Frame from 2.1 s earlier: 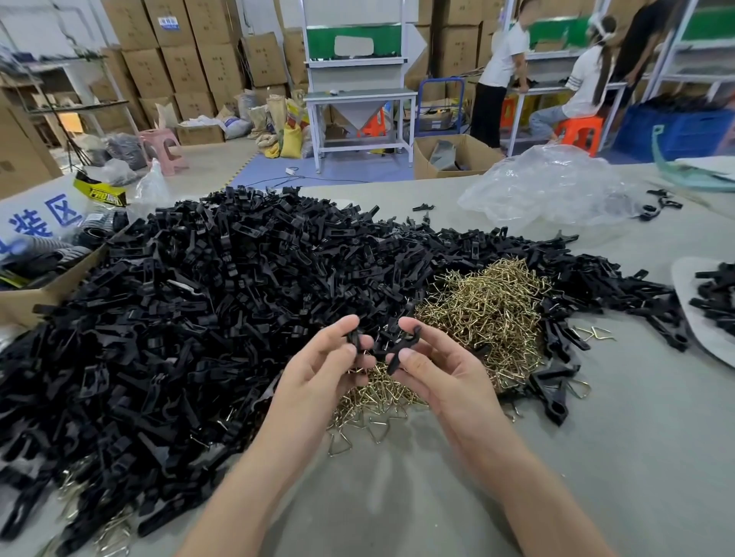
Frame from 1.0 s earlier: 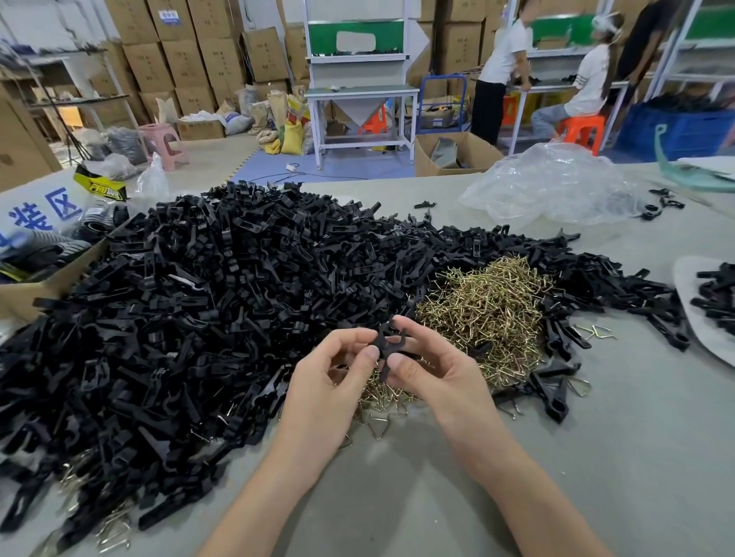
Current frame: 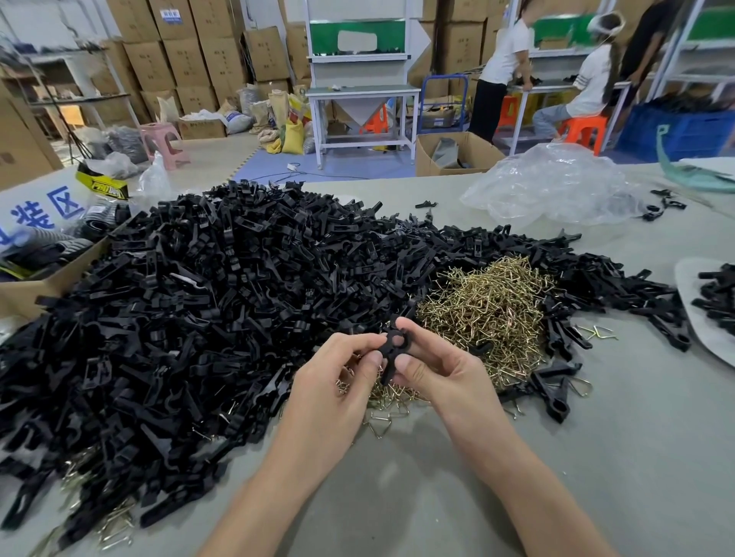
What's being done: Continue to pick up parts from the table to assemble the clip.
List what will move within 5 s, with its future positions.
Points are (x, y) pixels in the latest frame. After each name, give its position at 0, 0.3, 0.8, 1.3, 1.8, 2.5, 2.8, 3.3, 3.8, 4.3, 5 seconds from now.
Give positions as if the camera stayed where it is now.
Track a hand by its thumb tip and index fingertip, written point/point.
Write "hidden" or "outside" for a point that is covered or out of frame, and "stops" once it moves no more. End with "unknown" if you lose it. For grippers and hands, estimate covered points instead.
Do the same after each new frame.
black plastic clip half: (395, 349) (393, 350) (395, 349) (405, 344) (420, 336) (408, 338) (398, 341) (387, 349) (383, 352) (397, 345) (407, 353)
black plastic clip half: (387, 348) (386, 348) (389, 349) (398, 341) (414, 331) (401, 335) (392, 337) (380, 344) (377, 346) (391, 338) (399, 353)
brass wire spring: hidden hidden hidden hidden hidden (387, 358) (379, 347) (371, 354) (367, 359) (381, 352) (404, 369)
left hand: (375, 355)/(389, 340) (375, 354)/(387, 340) (376, 356)/(389, 344) (361, 353)/(366, 329) (357, 363)/(355, 364) (382, 353)/(395, 349) (374, 345)/(386, 349) (361, 343)/(372, 348) (364, 347)/(372, 347) (384, 347)/(398, 347) (408, 370)/(397, 348)
right hand: (396, 365)/(397, 322) (395, 363)/(395, 323) (394, 363)/(393, 321) (414, 346)/(408, 325) (432, 337)/(426, 318) (420, 338)/(408, 322) (411, 344)/(408, 321) (390, 360)/(394, 338) (388, 361)/(394, 343) (409, 349)/(404, 331) (416, 341)/(395, 329)

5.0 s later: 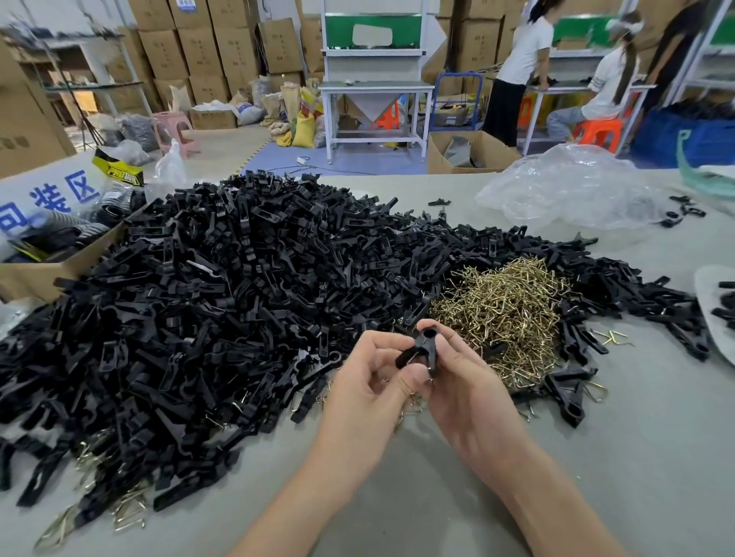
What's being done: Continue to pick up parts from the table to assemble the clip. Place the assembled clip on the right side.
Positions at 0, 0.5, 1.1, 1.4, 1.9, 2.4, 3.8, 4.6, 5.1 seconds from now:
black plastic clip half: (424, 349) (447, 364) (435, 359) (432, 357) (659, 360) hidden hidden hidden hidden
black plastic clip half: (416, 349) (442, 364) (428, 356) (427, 351) (650, 358) hidden hidden hidden hidden
black plastic clip half: hidden hidden hidden hidden hidden hidden (405, 336) (418, 349) (409, 349)
black plastic clip half: hidden hidden hidden hidden hidden hidden (384, 341) (352, 352) (356, 344)
left hand: (425, 367)/(414, 344) (435, 384)/(440, 382) (421, 369)/(427, 364) (415, 359)/(425, 347) (682, 382)/(674, 360) outside (378, 339)/(393, 321) (336, 318)/(361, 339) (357, 325)/(362, 307)
right hand: (434, 337)/(412, 325) (449, 342)/(437, 346) (447, 341)/(429, 337) (445, 344)/(425, 331) (679, 365)/(668, 336) (720, 356)/(712, 332) (394, 348)/(388, 323) (417, 357)/(408, 338) (418, 350)/(414, 326)

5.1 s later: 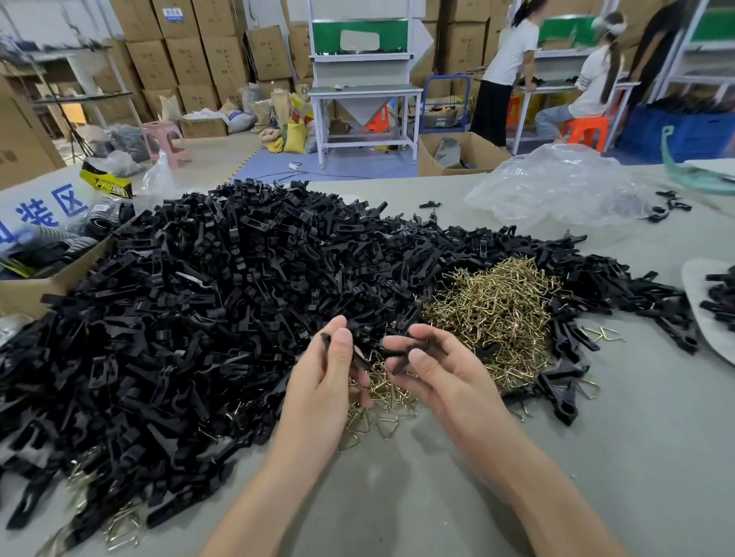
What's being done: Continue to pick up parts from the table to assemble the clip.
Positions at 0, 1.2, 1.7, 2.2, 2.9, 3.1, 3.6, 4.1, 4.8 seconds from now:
black plastic clip half: (402, 354) (398, 354) (400, 356) (421, 339) (418, 340) (415, 341) (404, 346) (400, 351) (432, 380)
black plastic clip half: (348, 351) (389, 351) (393, 354) (414, 334) (411, 335) (408, 335) (399, 340) (394, 345) (429, 385)
brass wire spring: hidden hidden hidden hidden (363, 344) (389, 347) (384, 349) (384, 353) hidden
left hand: (347, 332)/(353, 313) (378, 358)/(390, 342) (379, 363)/(393, 348) (377, 383)/(373, 354) (356, 346)/(367, 346) (385, 355)/(401, 350) (385, 354)/(400, 350) (389, 356)/(394, 361) (430, 403)/(447, 365)
right hand: (411, 354)/(406, 330) (396, 364)/(395, 327) (398, 365)/(396, 326) (429, 343)/(427, 322) (430, 341)/(422, 324) (423, 343)/(413, 328) (412, 351)/(407, 331) (401, 360)/(402, 340) (437, 334)/(416, 344)

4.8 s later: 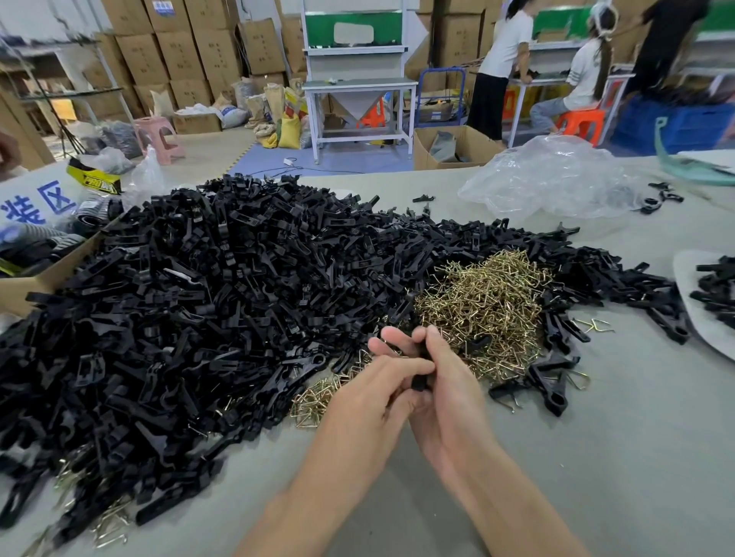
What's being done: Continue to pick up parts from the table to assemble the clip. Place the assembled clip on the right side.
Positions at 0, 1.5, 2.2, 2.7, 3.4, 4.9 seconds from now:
black plastic clip half: (421, 373) (414, 359) (429, 348) outside hidden hidden
black plastic clip half: (418, 378) (409, 359) (422, 347) outside hidden hidden
left hand: (420, 396)/(435, 358) (407, 375)/(419, 371) (431, 367)/(430, 349) outside (333, 367)/(323, 346) (381, 349)/(379, 321)
right hand: (427, 327)/(406, 337) (413, 341)/(402, 345) (437, 344)/(423, 322) outside (406, 347)/(398, 307) (391, 337)/(385, 319)

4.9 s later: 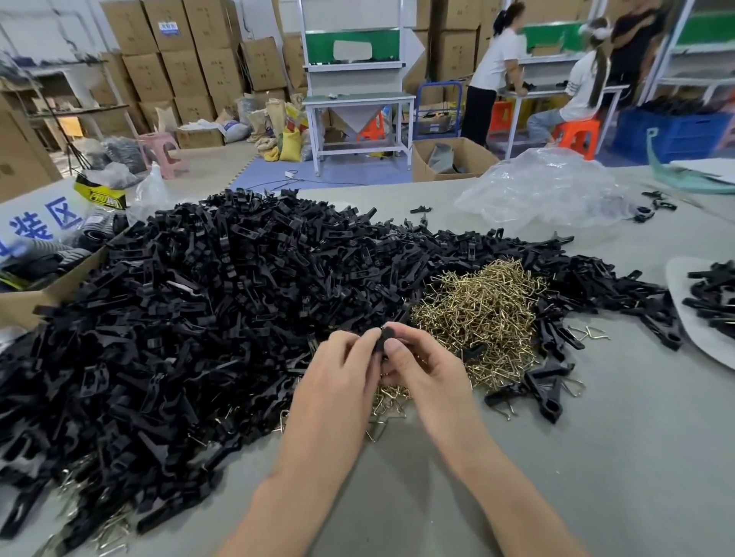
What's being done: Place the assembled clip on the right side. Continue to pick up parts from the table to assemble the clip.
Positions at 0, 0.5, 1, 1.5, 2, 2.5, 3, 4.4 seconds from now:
black plastic clip half: (386, 338) (401, 339) (410, 354) (401, 351) (395, 350) (392, 351) (391, 351) (394, 345)
black plastic clip half: hidden (345, 333) (349, 340) (361, 346) (368, 350) (362, 348) (365, 341) (382, 341)
left hand: (377, 357)/(375, 330) (343, 343)/(346, 326) (353, 360)/(361, 316) (366, 352)/(380, 335) (363, 361)/(381, 336) (363, 359)/(368, 322) (355, 350)/(367, 328) (376, 361)/(378, 351)
right hand: (387, 345)/(381, 328) (414, 335)/(401, 323) (421, 336)/(413, 317) (402, 349)/(411, 304) (393, 358)/(389, 326) (387, 366)/(390, 326) (378, 367)/(380, 336) (390, 360)/(390, 333)

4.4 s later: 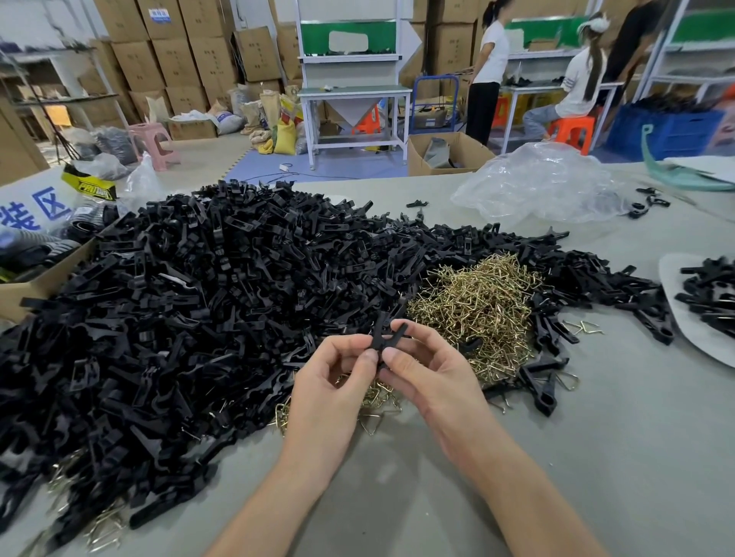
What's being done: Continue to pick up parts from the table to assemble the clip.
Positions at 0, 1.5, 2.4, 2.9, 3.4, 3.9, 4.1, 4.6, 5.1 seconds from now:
black plastic clip half: (390, 339) (404, 330) (388, 336) (392, 337) (377, 352) (373, 356) (371, 360) stops
black plastic clip half: (378, 334) (398, 325) (383, 329) (386, 332) (370, 343) (365, 346) (363, 348) stops
brass wire spring: hidden hidden (366, 344) (372, 350) (355, 349) (353, 360) (354, 361) (359, 358) (361, 364)
left hand: (372, 354)/(374, 344) (360, 384)/(358, 385) (353, 348)/(363, 335) (355, 352)/(379, 342) (333, 338)/(334, 311) (350, 349)/(346, 323) (347, 349)/(345, 326) (355, 349)/(382, 341) (359, 363)/(385, 342)
right hand: (387, 354)/(386, 326) (402, 349)/(405, 319) (385, 363)/(377, 336) (395, 362)/(390, 329) (381, 366)/(381, 337) (379, 368)/(375, 337) (375, 371)/(370, 337) (375, 375)/(376, 346) (391, 365)/(385, 367)

